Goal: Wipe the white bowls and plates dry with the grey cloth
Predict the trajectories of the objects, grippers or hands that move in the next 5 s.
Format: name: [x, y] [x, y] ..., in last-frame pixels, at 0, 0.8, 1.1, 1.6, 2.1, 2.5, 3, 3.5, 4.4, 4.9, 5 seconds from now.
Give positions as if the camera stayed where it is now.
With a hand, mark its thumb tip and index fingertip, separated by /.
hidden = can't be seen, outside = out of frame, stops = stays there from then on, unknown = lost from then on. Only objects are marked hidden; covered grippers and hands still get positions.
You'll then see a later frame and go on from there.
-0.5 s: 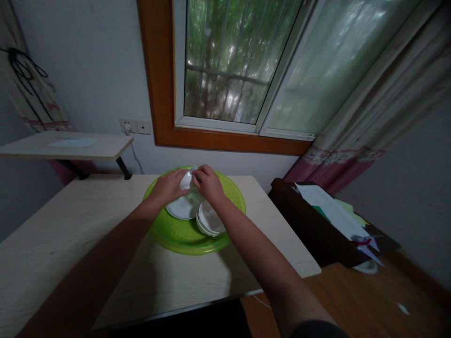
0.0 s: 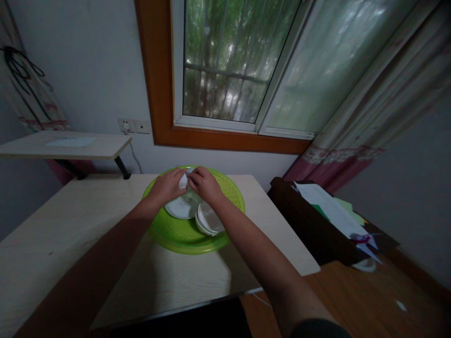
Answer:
white bowl with yellow motif: [184, 180] [184, 180] [185, 180] [184, 173] [188, 173] [186, 172] [183, 171] [182, 173] [181, 174] [187, 177] [188, 177]
grey cloth: [190, 175] [189, 174] [194, 174] [184, 176] [206, 177] [205, 173] [196, 170] [190, 170] [185, 177] [207, 175] [207, 178]
left hand: [184, 187]/[187, 171] [183, 187]/[187, 172] [185, 189]/[189, 172] [183, 183]/[181, 169] [186, 184]/[182, 169] [185, 181]/[178, 167] [184, 180]/[177, 167] [184, 179]/[176, 170] [180, 175]/[174, 172] [182, 175]/[179, 174] [183, 175]/[180, 174]
right hand: [189, 181]/[186, 180] [189, 181]/[187, 180] [192, 176]/[190, 176] [184, 185]/[182, 183] [205, 173]/[202, 172] [207, 167]/[205, 165] [197, 172]/[194, 170] [193, 175]/[189, 173] [188, 186]/[186, 185] [209, 169]/[208, 163] [206, 173]/[204, 168]

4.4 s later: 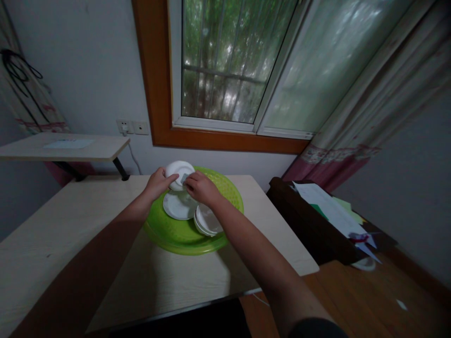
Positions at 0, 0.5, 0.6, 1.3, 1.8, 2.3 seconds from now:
white bowl with yellow motif: [180, 175] [186, 178] [187, 178] [181, 178] [177, 183] [174, 187]
grey cloth: [184, 178] [206, 176] [206, 179] [199, 185] [196, 187] [176, 181]
left hand: [179, 176]/[172, 173] [181, 176]/[178, 175] [181, 176]/[179, 175] [175, 170]/[173, 165] [168, 170]/[166, 174] [171, 175]/[168, 177]
right hand: [187, 187]/[185, 186] [208, 170]/[206, 164] [205, 173]/[203, 168] [198, 183]/[193, 183] [195, 184]/[192, 183] [180, 190]/[177, 189]

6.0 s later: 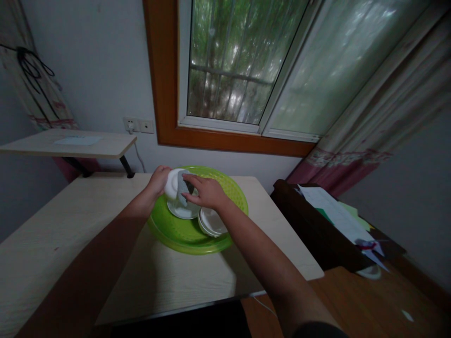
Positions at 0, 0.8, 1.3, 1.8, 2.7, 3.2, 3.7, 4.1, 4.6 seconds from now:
grey cloth: [184, 188] [205, 174] [204, 174] [203, 174] [186, 184] [187, 179] [186, 178] [177, 185] [178, 188]
right hand: [184, 195]/[183, 178] [208, 177]/[205, 173] [207, 177]/[203, 172] [206, 178]/[202, 173] [192, 191]/[184, 184] [190, 189]/[185, 183] [190, 190]/[184, 183] [186, 195]/[175, 189] [184, 198]/[175, 193]

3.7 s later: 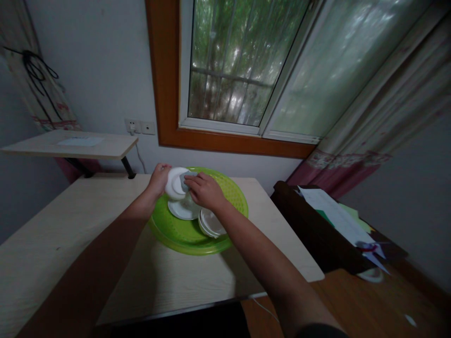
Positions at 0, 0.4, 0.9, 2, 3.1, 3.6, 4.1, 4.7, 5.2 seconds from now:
white bowl with yellow motif: [178, 183] [179, 183] [178, 186] [180, 185] [183, 182] [190, 184] [193, 184] stops
grey cloth: [187, 179] [177, 186] [178, 189] [191, 180] [200, 195] [203, 191] [205, 187] [205, 188] [202, 183]
left hand: [172, 170]/[170, 167] [173, 169]/[171, 168] [177, 170]/[172, 168] [174, 168]/[173, 167] [175, 170]/[173, 172] [188, 175]/[190, 173] [192, 186]/[192, 175] [193, 192]/[192, 176] [192, 187]/[190, 176]
right hand: [190, 191]/[185, 184] [186, 196]/[176, 190] [185, 199]/[176, 194] [198, 183]/[189, 177] [201, 186]/[201, 189] unknown

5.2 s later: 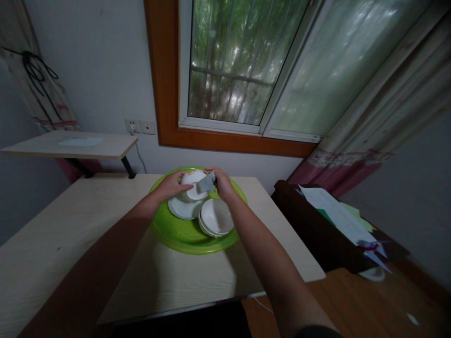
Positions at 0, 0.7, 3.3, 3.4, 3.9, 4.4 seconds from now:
white bowl with yellow motif: [195, 183] [187, 173] stops
grey cloth: [202, 182] [197, 173] [202, 173] [204, 171] [193, 177] [192, 175]
left hand: [192, 186]/[190, 176] [184, 173]/[178, 170] [180, 170]/[180, 171] [182, 171]/[180, 172] [183, 173]/[176, 171] [182, 172]/[174, 170]

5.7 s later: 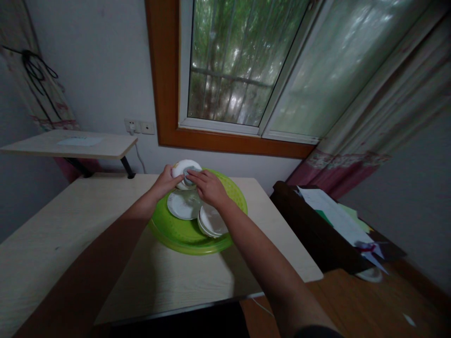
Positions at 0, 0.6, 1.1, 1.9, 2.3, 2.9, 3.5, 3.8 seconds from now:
grey cloth: [190, 175] [197, 175] [198, 184] [203, 194] [205, 192] [210, 182] [200, 173] [200, 176]
left hand: [183, 176]/[177, 170] [186, 179]/[177, 169] [181, 173]/[172, 166] [187, 177]/[183, 168] [190, 179]/[187, 170] [185, 173]/[181, 170] stops
right hand: [197, 186]/[185, 177] [205, 178]/[197, 169] [204, 184]/[195, 183] [208, 179]/[207, 181] [211, 176]/[208, 180] [219, 174]/[214, 178] [202, 177]/[199, 170] [199, 178]/[196, 170]

